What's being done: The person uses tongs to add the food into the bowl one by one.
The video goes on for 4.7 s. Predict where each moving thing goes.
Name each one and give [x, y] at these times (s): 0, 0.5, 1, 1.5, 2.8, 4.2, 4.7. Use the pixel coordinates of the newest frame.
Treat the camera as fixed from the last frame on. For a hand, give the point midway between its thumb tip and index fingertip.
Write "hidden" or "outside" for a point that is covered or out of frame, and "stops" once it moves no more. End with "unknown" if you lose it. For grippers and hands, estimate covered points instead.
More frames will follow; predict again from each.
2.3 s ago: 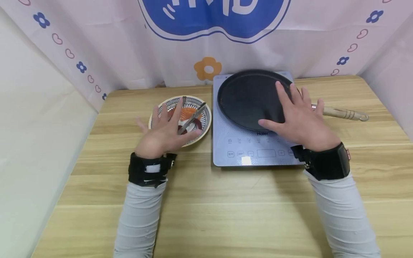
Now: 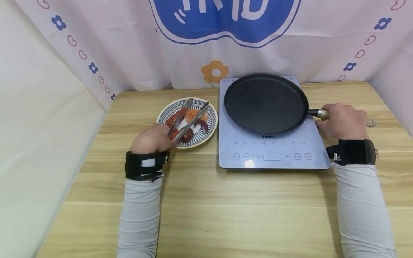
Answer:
metal tongs with red handle: [179, 129] [175, 128] [168, 126] [163, 127] [148, 127] [145, 131] [145, 132]
left hand: [167, 146] [163, 142] [158, 136] [158, 134] [142, 133] [139, 139] [140, 139]

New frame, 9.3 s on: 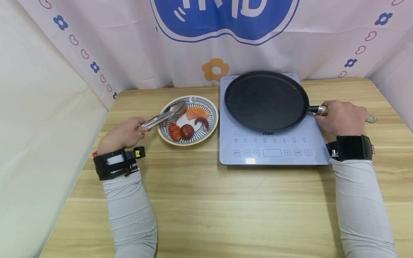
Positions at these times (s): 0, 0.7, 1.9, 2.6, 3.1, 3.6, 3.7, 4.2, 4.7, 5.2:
metal tongs with red handle: [148, 124] [148, 122] [153, 120] [155, 118] [158, 118] [160, 117] [161, 117] [164, 116] [166, 115] [170, 114]
reddish-brown chicken wing: [178, 110] [178, 106] [184, 99] [188, 98] [191, 98] [194, 97] [195, 97] [199, 96] [201, 95] [205, 95]
left hand: [144, 130] [143, 128] [145, 127] [147, 127] [150, 127] [152, 127] [153, 127] [156, 124] [157, 123] [160, 122]

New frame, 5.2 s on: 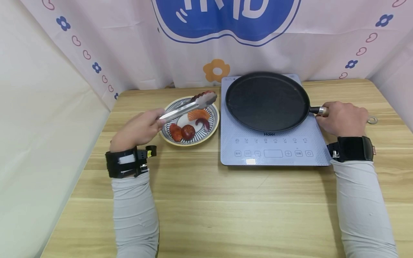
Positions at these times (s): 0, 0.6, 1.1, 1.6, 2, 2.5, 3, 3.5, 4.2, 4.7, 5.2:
metal tongs with red handle: [171, 115] [176, 113] [183, 112] [189, 111] [193, 111] [201, 111] [206, 114] [209, 116] stops
reddish-brown chicken wing: [206, 95] [211, 95] [217, 94] [224, 93] [228, 93] [236, 93] [240, 97] [244, 101] [246, 103] stops
left hand: [161, 123] [166, 121] [172, 120] [178, 120] [182, 119] [189, 119] [196, 119] [200, 122] stops

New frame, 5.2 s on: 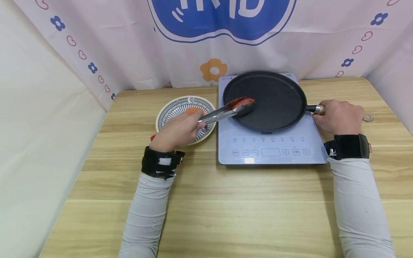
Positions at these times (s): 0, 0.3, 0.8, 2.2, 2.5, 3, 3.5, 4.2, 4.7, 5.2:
metal tongs with red handle: [209, 117] [208, 116] [207, 116] [196, 111] [192, 110] [186, 108] [180, 109] [174, 110] [171, 112] [166, 114]
left hand: [199, 123] [199, 123] [198, 122] [186, 117] [182, 117] [176, 116] [170, 117] [165, 118] [162, 118] [159, 120]

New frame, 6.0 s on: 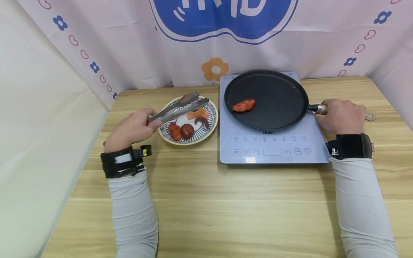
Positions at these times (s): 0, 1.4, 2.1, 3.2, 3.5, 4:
metal tongs with red handle: [162, 116] [154, 122] [154, 123] [157, 123] [154, 125] [157, 125]
left hand: [155, 122] [149, 127] [149, 128] [152, 130] stops

